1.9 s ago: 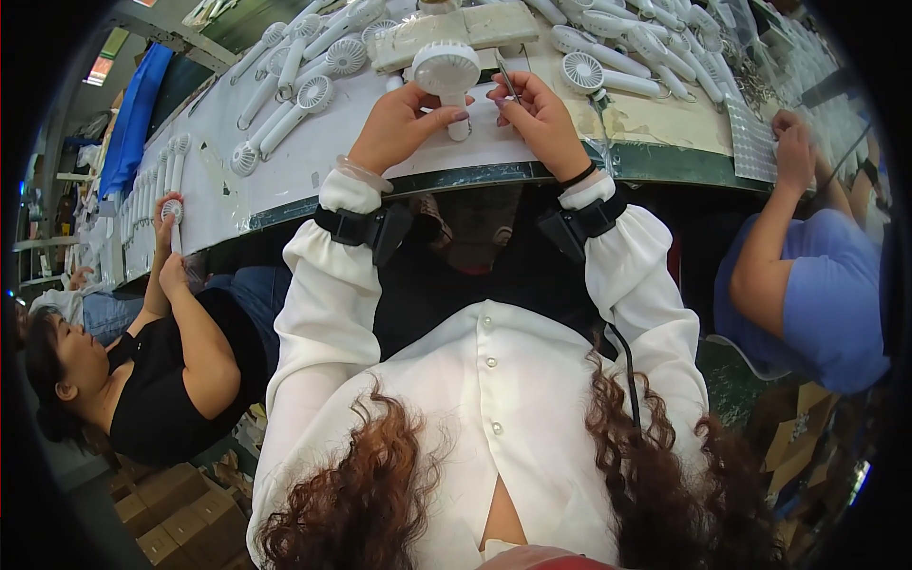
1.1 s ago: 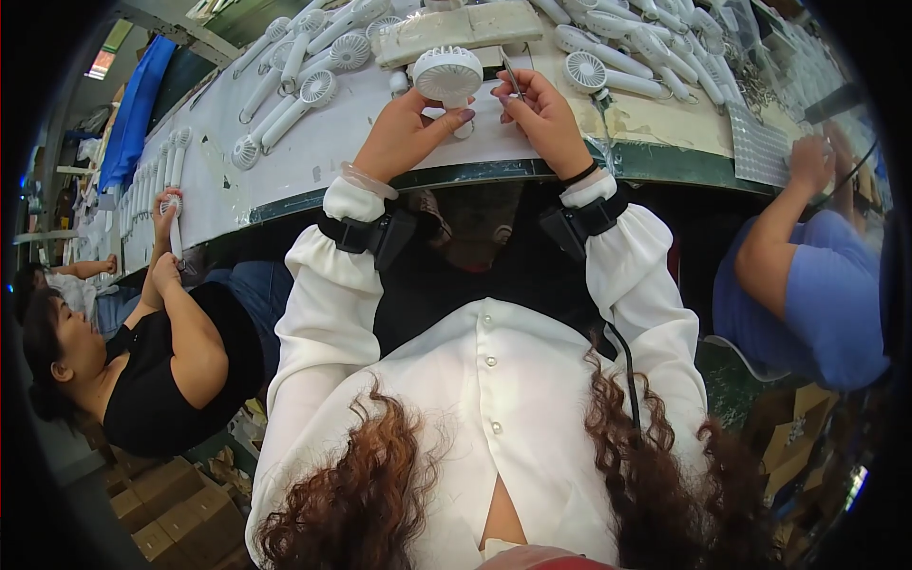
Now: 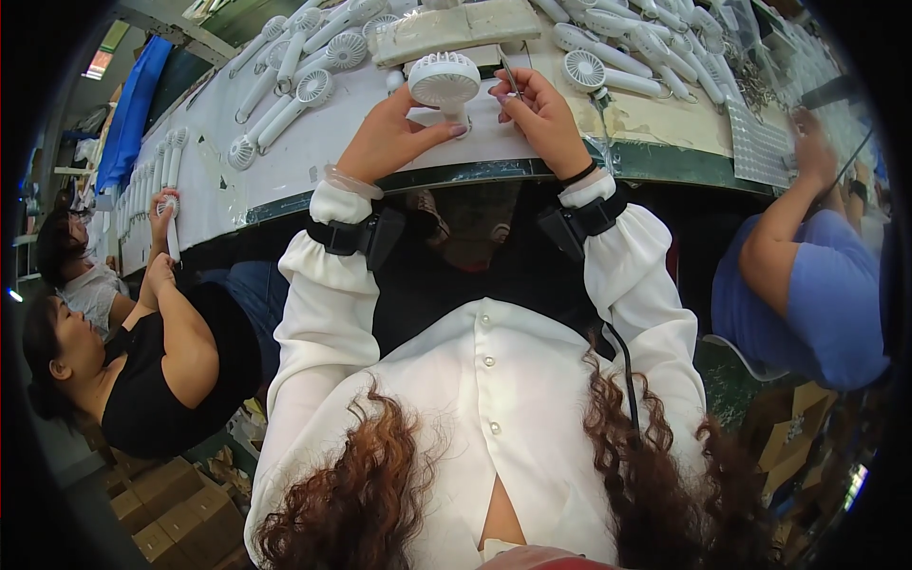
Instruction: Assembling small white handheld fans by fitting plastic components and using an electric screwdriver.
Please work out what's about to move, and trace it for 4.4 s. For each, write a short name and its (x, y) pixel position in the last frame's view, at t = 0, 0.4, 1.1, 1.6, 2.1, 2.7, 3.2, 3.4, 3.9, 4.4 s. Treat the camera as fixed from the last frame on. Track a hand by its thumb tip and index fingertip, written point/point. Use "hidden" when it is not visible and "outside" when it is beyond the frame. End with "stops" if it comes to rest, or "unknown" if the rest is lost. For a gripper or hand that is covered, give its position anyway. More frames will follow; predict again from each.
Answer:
white handheld fan: (447, 93) (451, 93) (451, 93) (461, 80) (192, 148) stops
white handheld fan: (294, 108) (294, 108) (294, 108) (294, 108) (294, 108) (294, 108) (316, 113) (336, 94) (391, 72) (432, 76)
slim metal tweezers: (510, 77) (511, 80) (517, 82) (537, 88) (523, 89) (521, 91) (510, 89) (515, 87) (491, 103) (511, 82)
left hand: (454, 128)/(443, 92) (362, 169)/(349, 146) (424, 149)/(409, 116) (449, 132)/(441, 106) (195, 156)/(190, 154) (215, 134)/(202, 129) (326, 130)/(314, 122) (353, 107)/(355, 104) (422, 77)/(417, 70) (458, 104)/(436, 91)
right hand: (504, 100)/(496, 75) (505, 99)/(497, 76) (507, 100)/(501, 77) (528, 106)/(521, 82) (515, 106)/(507, 83) (514, 108)/(507, 84) (504, 104)/(495, 80) (504, 105)/(495, 84) (486, 119)/(480, 114) (501, 95)/(490, 84)

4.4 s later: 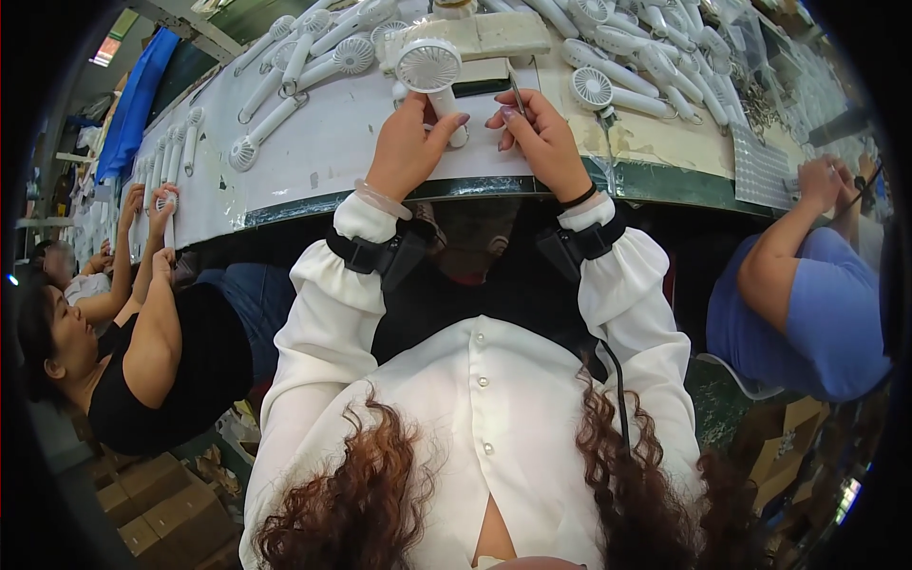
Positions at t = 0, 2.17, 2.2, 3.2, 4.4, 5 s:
white handheld fan: (439, 90) (460, 103) (460, 102) (431, 147) (460, 178) (347, 188)
slim metal tweezers: (517, 100) (519, 98) (520, 98) (512, 102) (485, 116) (425, 117)
left hand: (463, 120)/(442, 105) (481, 134)/(462, 115) (481, 134)/(462, 115) (470, 159)/(461, 134) (467, 199)/(457, 151) (345, 184)/(335, 145)
right hand: (507, 113)/(496, 101) (508, 112)/(496, 99) (508, 111)/(496, 99) (501, 119)/(491, 106) (488, 132)/(484, 121) (435, 133)/(419, 144)

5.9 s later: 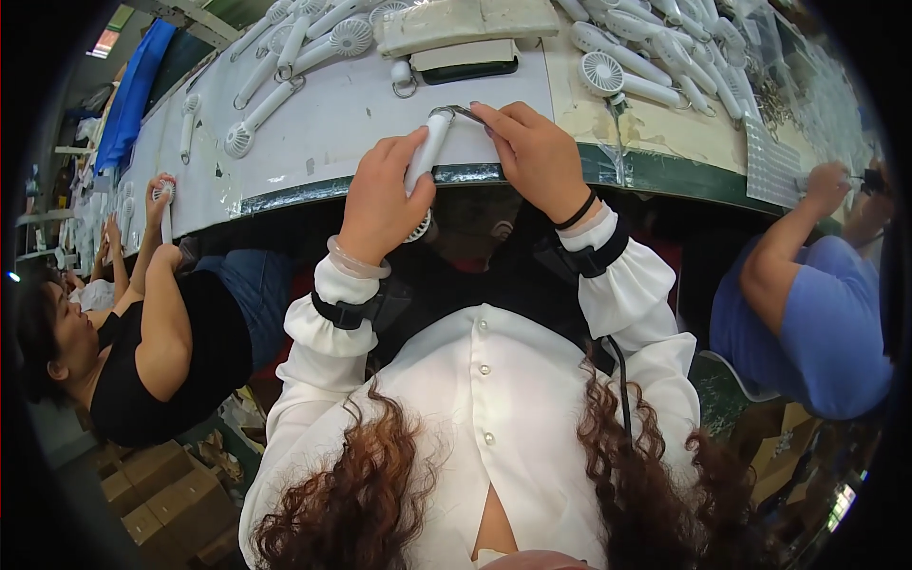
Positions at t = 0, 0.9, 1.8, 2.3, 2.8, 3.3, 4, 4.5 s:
slim metal tweezers: (467, 114) (446, 126) (446, 129) (446, 126) (445, 130) (443, 133) (453, 123) (442, 131)
right hand: (500, 134)/(476, 108) (491, 149)/(461, 122) (491, 153)/(460, 128) (490, 153)/(459, 128) (490, 153)/(459, 128) (489, 158)/(454, 133) (496, 153)/(465, 125) (485, 155)/(455, 129)

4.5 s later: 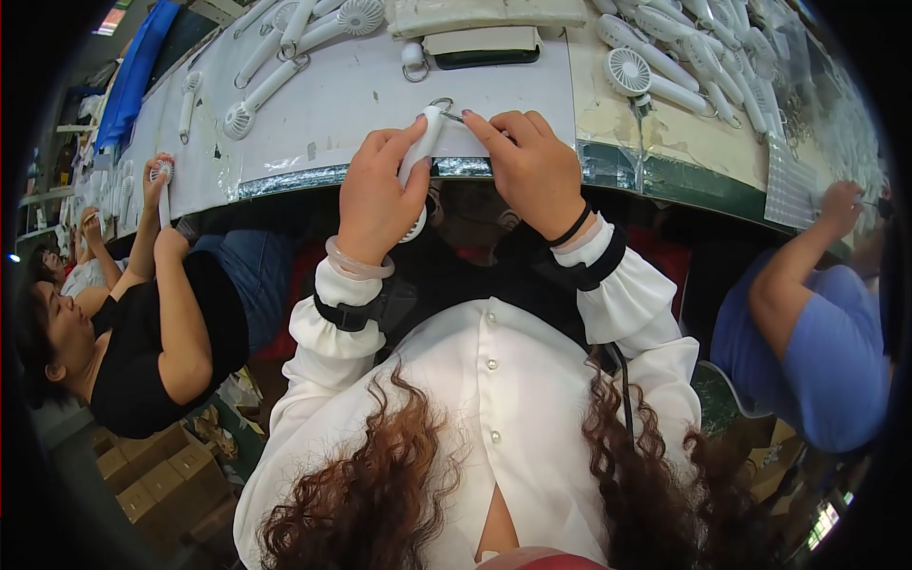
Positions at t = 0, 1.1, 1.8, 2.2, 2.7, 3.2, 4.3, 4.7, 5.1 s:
white handheld fan: (416, 164) (416, 167) (410, 126) (406, 105) (429, 78) (474, 76) stops
slim metal tweezers: (456, 118) (459, 121) (523, 96) (519, 104) (528, 93) (536, 84) stops
left hand: (422, 164)/(424, 126) (422, 164)/(423, 125) (376, 137)/(416, 103) (379, 115)/(394, 75) (409, 67)/(433, 55) (465, 77)/(460, 48) (479, 88)/(470, 38) stops
right hand: (500, 145)/(471, 118) (508, 149)/(476, 118) (511, 107)/(493, 106) (501, 126)/(493, 117) (511, 107)/(497, 102) (516, 105)/(502, 91) (516, 102)/(507, 84) unknown

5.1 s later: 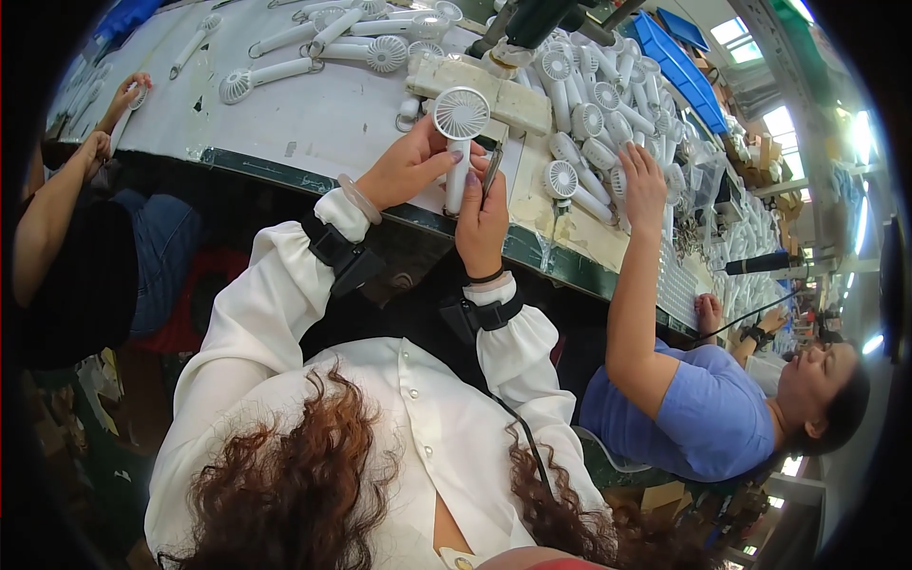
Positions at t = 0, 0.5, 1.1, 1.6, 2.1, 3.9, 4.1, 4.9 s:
white handheld fan: (459, 145) (437, 119) (432, 140) (430, 149) (443, 161) (449, 144) (447, 144) (455, 137)
slim metal tweezers: (493, 170) (509, 176) (520, 161) (518, 159) (517, 160) (516, 160) (516, 160) hidden
left hand: (457, 156)/(467, 120) (439, 132)/(447, 97) (425, 162)/(446, 132) (417, 169)/(437, 142) (429, 197)/(449, 130) (447, 182)/(439, 160) (446, 182)/(437, 160) (457, 175)/(436, 152)
right hand: (474, 177)/(470, 160) (492, 182)/(481, 171) (507, 166)/(492, 159) (503, 169)/(488, 160) stops

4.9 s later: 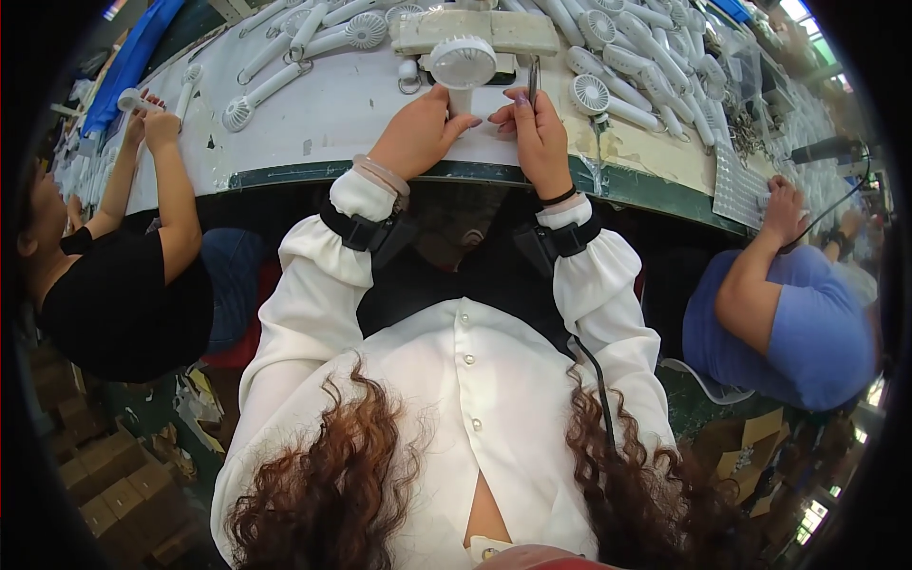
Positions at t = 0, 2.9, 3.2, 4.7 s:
white handheld fan: (462, 81) (459, 98) (460, 102) (459, 168)
left hand: (476, 117)/(450, 102) (472, 152)/(435, 102) (474, 154)/(442, 103) (454, 151)/(464, 125)

